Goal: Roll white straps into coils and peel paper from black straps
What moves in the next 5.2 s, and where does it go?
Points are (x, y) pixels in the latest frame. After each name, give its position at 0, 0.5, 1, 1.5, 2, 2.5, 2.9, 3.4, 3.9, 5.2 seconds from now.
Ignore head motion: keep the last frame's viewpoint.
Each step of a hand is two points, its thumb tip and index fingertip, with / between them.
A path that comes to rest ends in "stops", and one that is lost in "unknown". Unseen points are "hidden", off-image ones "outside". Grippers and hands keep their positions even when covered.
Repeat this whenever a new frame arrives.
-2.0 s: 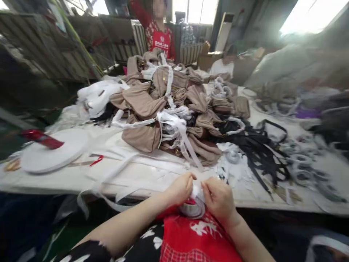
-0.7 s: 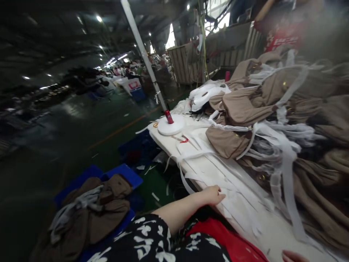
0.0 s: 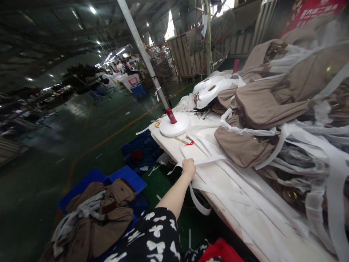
long white paper strip: (191, 178) outside outside outside outside outside outside outside outside outside
left hand: (195, 166)/(195, 163) outside (283, 237)/(281, 239) outside/(311, 246) outside outside (316, 220)/(277, 205) outside/(311, 209) outside outside

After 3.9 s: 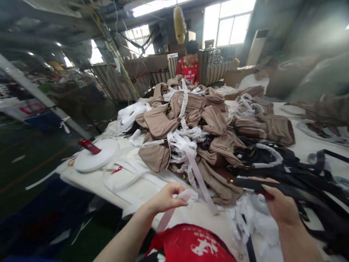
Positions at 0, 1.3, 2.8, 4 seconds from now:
long white paper strip: (170, 211) (124, 250) (150, 251) (149, 259)
black strap with gold clasps: hidden (165, 229) (182, 229) (184, 224)
left hand: (189, 206)/(180, 202) (122, 261)/(138, 250) (158, 252)/(158, 254) (177, 237)/(172, 247)

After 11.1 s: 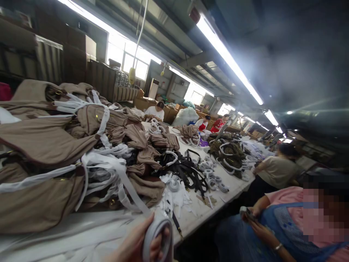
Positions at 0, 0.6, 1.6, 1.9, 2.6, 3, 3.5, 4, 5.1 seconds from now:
long white paper strip: (158, 237) (166, 244) outside outside outside outside outside outside outside
black strap with gold clasps: (159, 239) (166, 248) outside outside outside outside outside outside outside
short white paper piece: hidden hidden hidden hidden hidden hidden hidden (166, 217) outside
left hand: (154, 207)/(165, 225) outside outside outside outside (153, 261)/outside (145, 236)/(139, 247) (131, 242)/(134, 247) outside
right hand: (252, 232)/(247, 236) outside outside outside outside outside unknown

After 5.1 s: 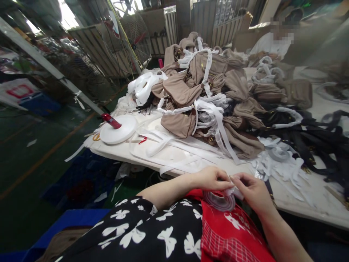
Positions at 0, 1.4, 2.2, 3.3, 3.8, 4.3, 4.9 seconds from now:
long white paper strip: (219, 198) (222, 199) (230, 197) hidden hidden hidden hidden
black strap with gold clasps: (220, 199) (222, 200) (230, 199) hidden hidden hidden hidden
short white paper piece: (232, 183) (234, 193) (237, 187) hidden hidden hidden hidden
long white paper strip: (174, 167) (174, 167) (174, 167) (174, 167) (173, 169) (189, 166) (214, 171)
left hand: (232, 187)/(228, 191) (241, 190)/(228, 186) (234, 183)/(231, 186) (229, 175)/(226, 173) (181, 175)/(179, 176) (193, 171)/(195, 170) (217, 178)/(214, 182)
right hand: (232, 177)/(231, 181) (237, 183)/(236, 185) (237, 178)/(237, 190) (342, 172)/(342, 173) unknown

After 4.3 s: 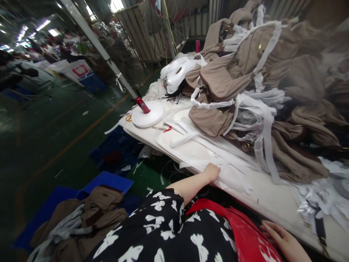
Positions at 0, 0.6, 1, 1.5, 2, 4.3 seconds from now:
long white paper strip: (213, 167) (258, 192) (258, 194) (313, 211) outside (214, 182)
left hand: (217, 174)/(219, 174) (256, 198)/(249, 201) (262, 185)/(255, 178) (263, 151)/(250, 151) outside/(315, 217) (231, 187)/(222, 183)
right hand: (266, 226)/(263, 224) (257, 183)/(247, 181) (248, 193)/(243, 205) (285, 259)/(283, 250) (293, 227)/(280, 213) unknown

